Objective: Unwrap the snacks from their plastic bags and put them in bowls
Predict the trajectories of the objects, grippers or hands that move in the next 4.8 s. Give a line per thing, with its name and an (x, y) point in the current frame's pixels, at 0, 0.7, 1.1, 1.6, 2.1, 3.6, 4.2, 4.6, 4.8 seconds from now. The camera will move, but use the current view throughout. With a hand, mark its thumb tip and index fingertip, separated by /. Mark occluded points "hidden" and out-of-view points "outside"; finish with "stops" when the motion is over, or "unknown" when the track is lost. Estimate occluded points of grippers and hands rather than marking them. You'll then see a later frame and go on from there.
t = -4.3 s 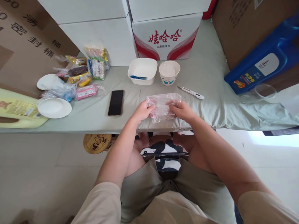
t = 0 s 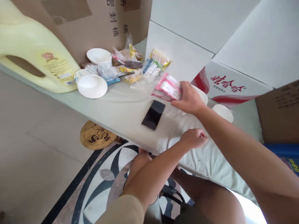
clear plastic bag: (160, 87) (224, 140) (223, 138) (228, 134) (230, 138) (234, 141) (229, 147) (228, 143) (225, 142)
pink snack packets: (167, 88) (218, 130) (216, 133) (220, 133) (219, 137) (217, 138) (214, 143) (214, 138) (211, 138)
right hand: (171, 103)/(176, 92) (222, 143)/(221, 132) (212, 148)/(208, 145) (219, 143)/(216, 147) (216, 143)/(222, 130) unknown

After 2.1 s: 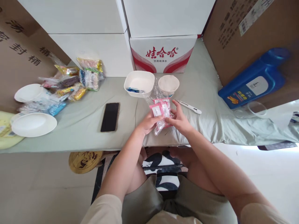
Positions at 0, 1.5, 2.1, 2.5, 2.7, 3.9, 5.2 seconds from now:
clear plastic bag: (159, 111) (162, 111) (164, 118) (162, 114) (162, 114) (163, 114) (157, 109)
pink snack packets: (160, 112) (160, 113) (164, 118) (162, 114) (161, 114) (163, 114) (157, 107)
white utility knife: (190, 108) (190, 108) (190, 108) (190, 108) (190, 108) (190, 108) (164, 111)
left hand: (165, 116)/(165, 110) (165, 117)/(156, 104) (171, 120)/(160, 102) (164, 119)/(163, 109) (164, 123)/(163, 114) (167, 116)/(164, 116) (157, 114)/(159, 113)

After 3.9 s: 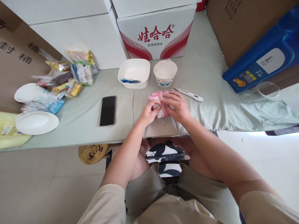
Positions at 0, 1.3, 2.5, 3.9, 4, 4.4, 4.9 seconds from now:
clear plastic bag: (159, 104) (153, 99) (156, 109) (146, 112) (148, 114) (161, 111) (157, 114)
pink snack packets: (159, 104) (153, 97) (162, 109) (159, 104) (163, 102) (185, 73) (124, 73)
white utility knife: (190, 95) (161, 101) (177, 92) (182, 97) stops
left hand: (163, 105)/(161, 106) (154, 104)/(155, 103) (142, 103)/(140, 97) (146, 113)/(145, 113) (145, 111)/(145, 109) (143, 105)/(143, 110) (143, 105)/(141, 112)
right hand: (165, 104)/(159, 102) (166, 106)/(161, 103) (178, 102)/(174, 99) (160, 114)/(155, 100) (162, 109)/(159, 96) (175, 82)/(182, 62) (122, 77)/(120, 69)

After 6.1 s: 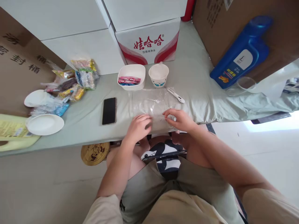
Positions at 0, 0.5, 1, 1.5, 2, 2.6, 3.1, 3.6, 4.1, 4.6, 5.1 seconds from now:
clear plastic bag: (152, 107) (157, 110) (156, 112) (155, 112) (159, 117) (150, 115) (154, 111) (158, 111) (157, 105) (157, 105) (157, 101)
left hand: (150, 126)/(152, 122) (138, 118)/(137, 119) (131, 104)/(132, 108) (131, 112)/(132, 114) (139, 114)/(142, 107) (136, 101)/(142, 102) (149, 108)/(151, 105) (150, 100)/(150, 105) (152, 103)/(150, 95) (152, 103)/(151, 101) (147, 104)/(141, 100)
right hand: (167, 121)/(164, 119) (182, 103)/(181, 104) (184, 98)/(180, 98) (175, 105)/(175, 95) (174, 117)/(169, 103) (148, 107)/(152, 107) (159, 107)/(158, 103) (164, 104)/(168, 105) (163, 99)/(165, 90) (161, 102)/(165, 102) (165, 101)/(169, 94)

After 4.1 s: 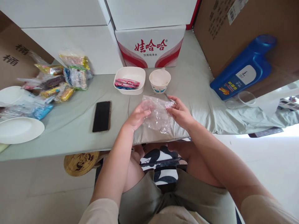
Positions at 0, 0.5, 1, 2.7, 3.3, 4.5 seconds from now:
clear plastic bag: (158, 114) (158, 114) (158, 110) (158, 82) hidden hidden
paper bowl with teal print: (160, 81) (160, 81) (160, 81) (160, 81) (176, 73) (188, 46)
left hand: (152, 113)/(151, 103) (152, 112)/(151, 109) (147, 112)/(141, 107) (149, 110)/(149, 114) (153, 108)/(153, 113) (152, 100)/(154, 104)
right hand: (166, 109)/(167, 98) (164, 112)/(167, 112) (167, 111)/(171, 103) (149, 68)/(153, 72) (181, 81)/(180, 82) (170, 84)/(168, 77)

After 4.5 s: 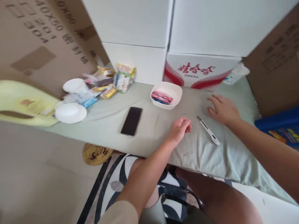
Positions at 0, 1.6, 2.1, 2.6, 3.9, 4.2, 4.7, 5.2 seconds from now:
white utility knife: (209, 131) (209, 131) (209, 131) (209, 131) (204, 128) (202, 129) (194, 128) (207, 130)
paper bowl with teal print: (71, 113) (71, 113) (70, 117) (167, 86) (195, 96) stops
bagged green and white snacks: (123, 82) (154, 105) (162, 108) (172, 113) (180, 118) (179, 117) (173, 112) (174, 121)
left hand: (188, 121)/(189, 125) (139, 109)/(138, 107) unknown
right hand: (207, 107)/(205, 99) (123, 101)/(120, 94) (79, 118)/(76, 111) (172, 96)/(175, 89) (206, 134)/(197, 138) (200, 136)/(203, 137) (195, 135)/(195, 135) (209, 134)/(208, 130)

